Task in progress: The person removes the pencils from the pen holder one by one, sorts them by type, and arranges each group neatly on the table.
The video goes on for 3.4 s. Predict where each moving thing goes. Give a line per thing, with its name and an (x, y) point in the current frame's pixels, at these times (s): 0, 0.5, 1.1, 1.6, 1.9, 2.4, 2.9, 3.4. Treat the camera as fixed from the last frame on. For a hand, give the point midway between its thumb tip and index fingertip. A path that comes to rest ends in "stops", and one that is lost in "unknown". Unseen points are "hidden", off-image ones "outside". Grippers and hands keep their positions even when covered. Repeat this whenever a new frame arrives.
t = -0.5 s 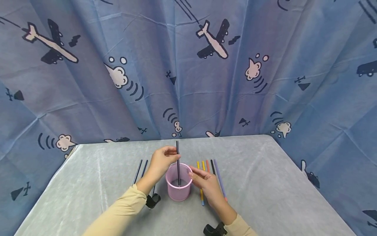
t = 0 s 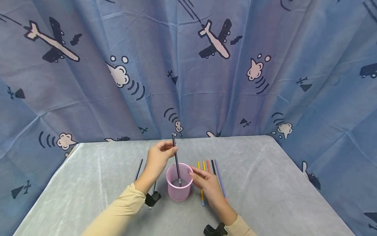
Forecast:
dark striped pencil: (177, 159) (166, 149) (150, 147) (139, 155) (135, 163) (129, 175) (126, 180) (126, 182)
left hand: (183, 146) (170, 135) (155, 132) (146, 139) (146, 146) (142, 158) (140, 164) (139, 167)

